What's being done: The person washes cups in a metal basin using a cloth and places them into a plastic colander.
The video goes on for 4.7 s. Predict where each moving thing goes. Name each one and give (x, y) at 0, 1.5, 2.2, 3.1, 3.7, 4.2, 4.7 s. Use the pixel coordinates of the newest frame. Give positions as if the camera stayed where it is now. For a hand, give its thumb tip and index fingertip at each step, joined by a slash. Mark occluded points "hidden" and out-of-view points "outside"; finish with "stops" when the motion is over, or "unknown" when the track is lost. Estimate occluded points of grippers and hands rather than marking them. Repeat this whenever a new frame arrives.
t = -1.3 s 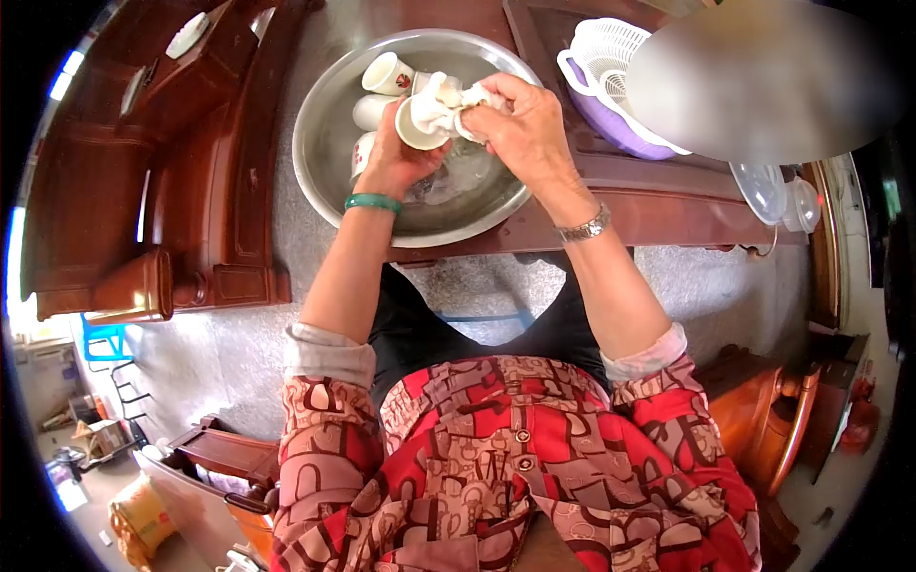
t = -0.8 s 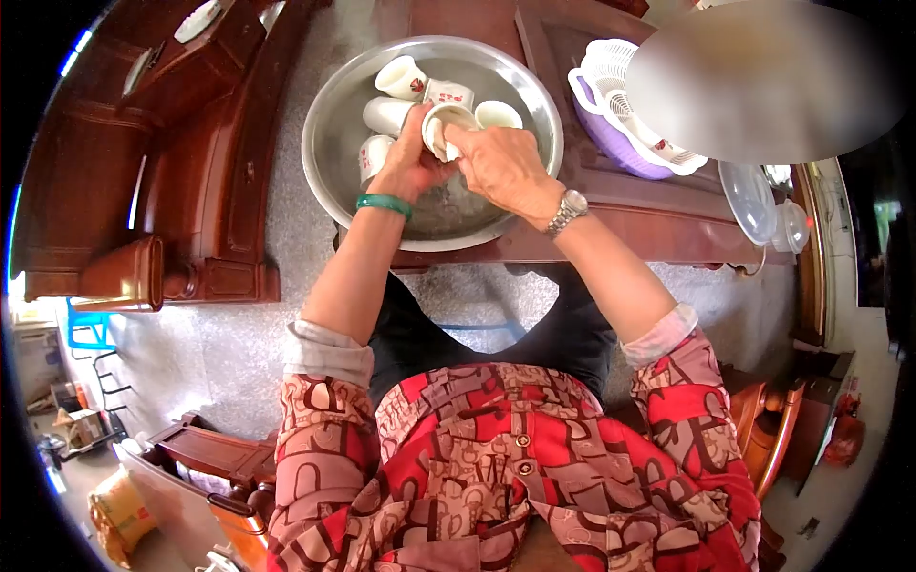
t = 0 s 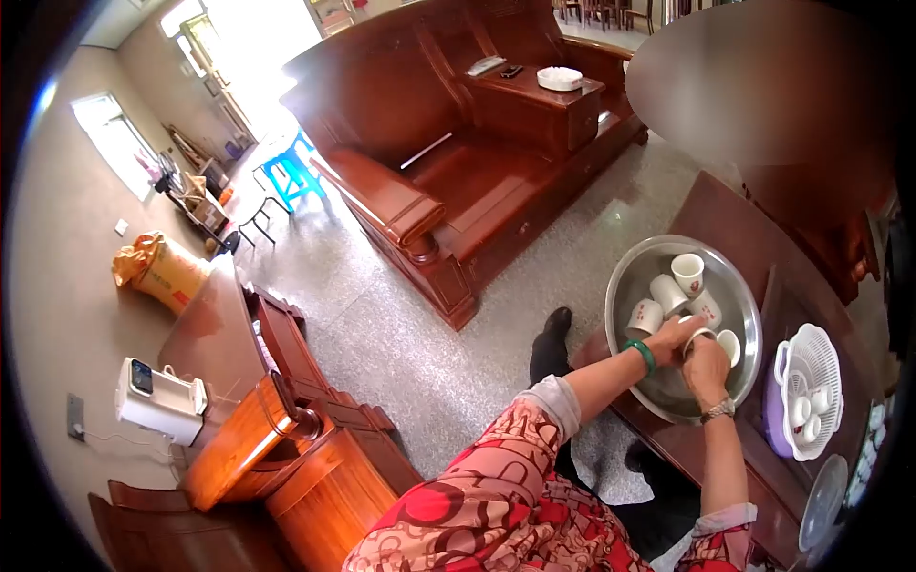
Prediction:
white ceramic cup with red print: (697, 339) (703, 341) (701, 332) (688, 309) (699, 317) stops
left hand: (702, 312)/(704, 326) (715, 320)/(712, 331) (713, 313)/(715, 326) (684, 283)/(704, 297) (693, 285)/(714, 301) (691, 283)/(713, 301) (696, 290)/(712, 301)
right hand: (692, 343)/(692, 346) (699, 348)/(702, 349) (697, 345)/(693, 345) (714, 376)/(714, 373) (702, 382)/(704, 377) stops

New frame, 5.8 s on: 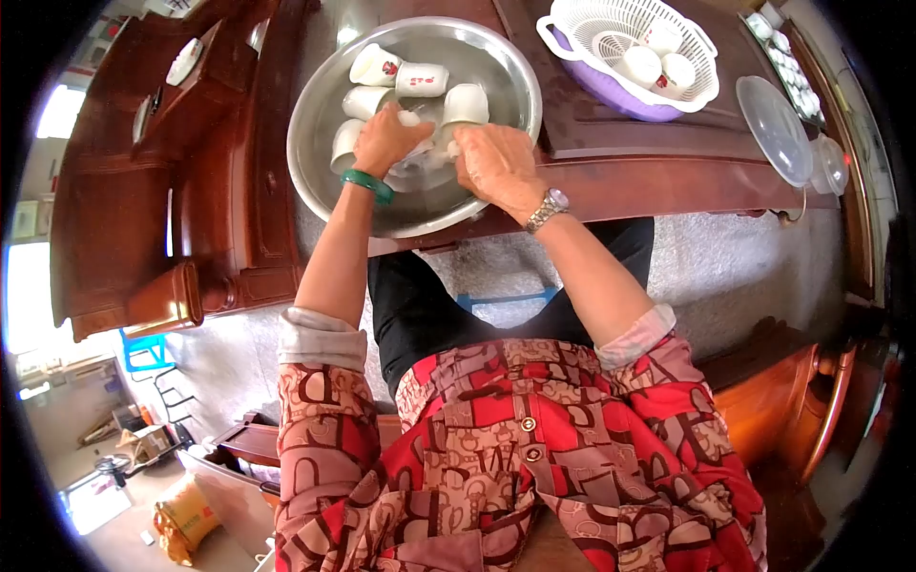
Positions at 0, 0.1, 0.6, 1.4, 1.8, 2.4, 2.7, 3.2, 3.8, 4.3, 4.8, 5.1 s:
white cloth: (452, 144) (448, 146) (442, 147) (441, 145) (445, 143) (469, 134) (470, 135) (471, 135) (440, 169) (433, 160) stops
white ceramic cup with red print: (411, 129) (415, 131) (360, 87) (342, 88) (388, 44) (624, 14) (637, 36) stops
white ceramic cup with red print: (465, 107) (465, 107) (465, 107) (465, 107) (465, 107) (465, 107) (465, 107) (465, 107) (465, 107) (451, 89) (392, 101) (399, 119)
left hand: (431, 128)/(396, 110) (434, 133)/(402, 114) (374, 74)/(341, 54) (312, 68)/(336, 73) (401, 19)/(377, 12) (642, 20)/outside (651, 44)/(640, 18) (655, 16)/(633, 13) (479, 102)/(456, 86) (463, 83)/(432, 65) (378, 84)/(377, 80) (367, 96)/(393, 89)
right hand: (467, 155)/(470, 159) (467, 158)/(470, 158) (466, 157)/(468, 157) (462, 155)/(465, 147) (462, 155)/(462, 150) (459, 160)/(465, 158) (438, 156)/(454, 171) (450, 159)/(461, 166) (461, 171)/(457, 169) (465, 164)/(462, 160) (466, 167)/(470, 166) (460, 152)/(454, 143)

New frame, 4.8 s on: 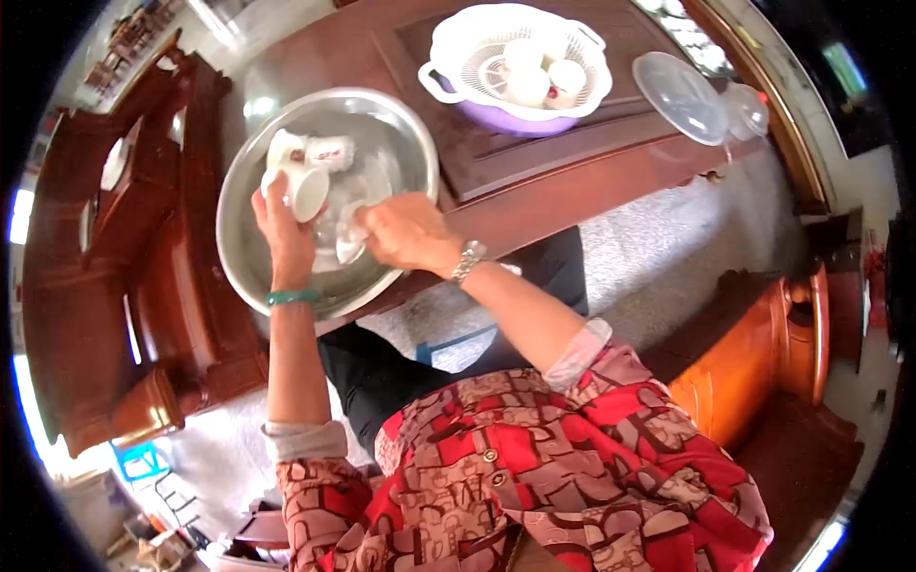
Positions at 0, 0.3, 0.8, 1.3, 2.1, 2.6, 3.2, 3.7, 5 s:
white cloth: (351, 233) (348, 233) (352, 226) (351, 212) (327, 204) (336, 207) hidden hidden hidden
white ceramic cup with red print: (298, 190) (309, 204) (304, 203) (308, 200) (325, 197) (321, 197) (322, 197) (319, 198) (316, 191)
left hand: (282, 178)/(281, 172) (276, 189)/(298, 175) (272, 191)/(302, 173) (271, 191)/(296, 173) (304, 175)/(319, 180) (295, 184)/(328, 176) (288, 181)/(319, 166) stops
right hand: (378, 236)/(381, 233) (369, 223)/(361, 215) (366, 220)/(361, 210) (361, 205)/(355, 198) (329, 220)/(328, 220) (334, 210)/(332, 213) (335, 213)/(333, 223) (333, 209)/(330, 220) (321, 206)/(322, 213)

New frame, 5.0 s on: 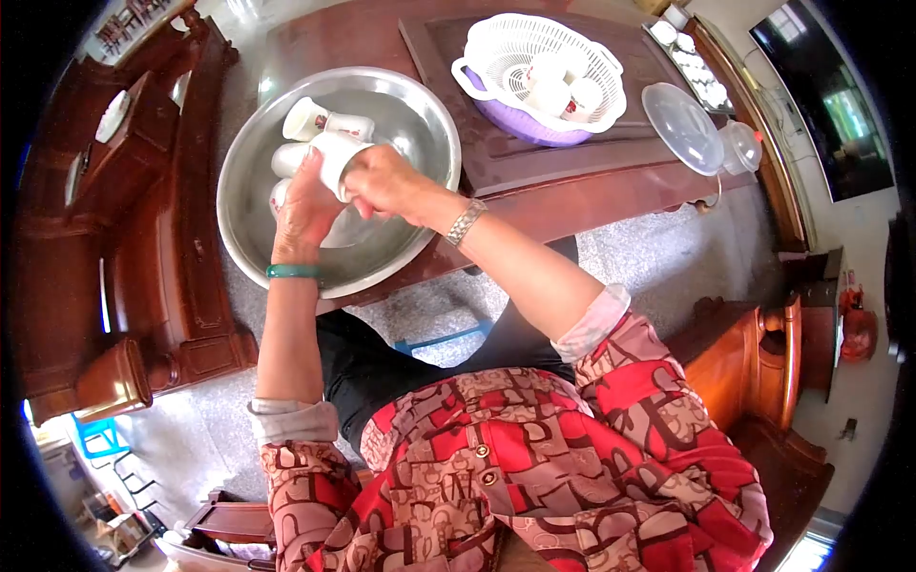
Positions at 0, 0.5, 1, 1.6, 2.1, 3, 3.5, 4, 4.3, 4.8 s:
white cloth: hidden hidden hidden (376, 160) (368, 186) (328, 168) (367, 167) (325, 164) (366, 165) (391, 157)
white ceramic cup with red print: (339, 162) (338, 159) (341, 159) (309, 159) (313, 179) (320, 177) (330, 164) (318, 168) stops
left hand: (313, 148)/(341, 135) (305, 149)/(338, 128) (313, 147)/(340, 132) (272, 155)/(300, 135) (274, 150)/(330, 136) (319, 157)/(336, 152) (286, 154)/(322, 145) (293, 160)/(322, 142) (292, 168)/(327, 152) (284, 153)/(320, 150)
right hand: (347, 177)/(345, 184) (343, 174)/(338, 180) (345, 173)/(335, 181) (394, 175)/(389, 172) (390, 194)/(380, 180) (348, 193)/(332, 182) (367, 165)/(364, 175) (343, 212)/(325, 178) (382, 184)/(374, 177) (411, 157)/(404, 141)

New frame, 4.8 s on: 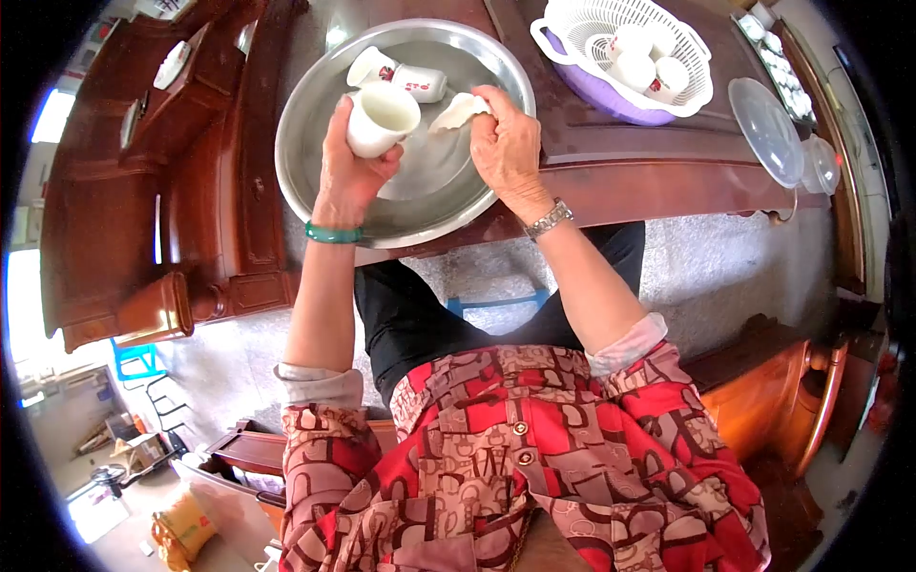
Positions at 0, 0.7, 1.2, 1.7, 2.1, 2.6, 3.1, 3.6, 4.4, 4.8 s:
white cloth: (459, 112) (464, 121) (460, 119) (460, 130) (463, 129) (464, 129) (483, 117) (487, 120) stops
white ceramic cup with red print: (381, 119) (414, 138) (421, 119) (355, 66) (368, 70) (384, 89) (428, 45) outside (606, 19) (608, 42)
left hand: (344, 99)/(384, 99) (434, 126)/(398, 124) (436, 115)/(409, 103) (369, 48)/(332, 31) (378, 50)/(343, 34) (394, 75)/(362, 52) (392, 10)/(420, 15) outside (612, 25)/outside (613, 34)/(591, 19)
right hand: (481, 114)/(474, 97) (473, 124)/(466, 106) (469, 126)/(462, 106) (470, 130)/(463, 112) (471, 129)/(464, 112) (469, 130)/(462, 114) (468, 138)/(470, 120) (458, 148)/(461, 118) (456, 158)/(464, 148) (456, 152)/(461, 131)

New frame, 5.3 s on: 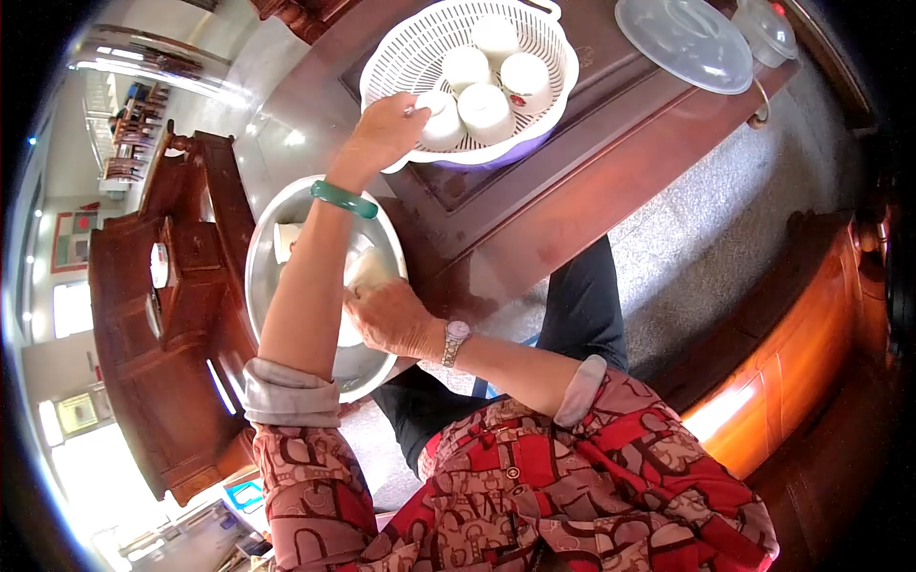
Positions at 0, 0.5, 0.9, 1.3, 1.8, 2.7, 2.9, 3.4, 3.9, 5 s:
white cloth: (368, 273) (372, 272) (387, 276) (383, 277) (380, 275) hidden hidden (367, 276) (343, 295) (304, 317)
white ceramic cup with red print: (487, 113) (487, 113) (487, 113) (487, 113) (487, 113) (489, 111) (486, 105) (345, 101) (303, 303) (338, 312)
left hand: (425, 107)/(416, 108) (430, 114)/(419, 95) (484, 97)/(467, 92) (471, 92)/(465, 94) (471, 95)/(463, 92) (496, 125)/(471, 92) (496, 122)/(475, 89) (313, 107)/(335, 101) (304, 297)/(276, 282) (347, 313)/(323, 313)
right hand: (355, 313)/(352, 298) (357, 315)/(363, 310) (357, 323)/(366, 320) (357, 328)/(368, 324) (360, 328)/(370, 324) (357, 321)/(360, 317) (357, 322)/(361, 316) (357, 314)/(357, 302) (355, 285)/(341, 270) (309, 319)/(311, 307)

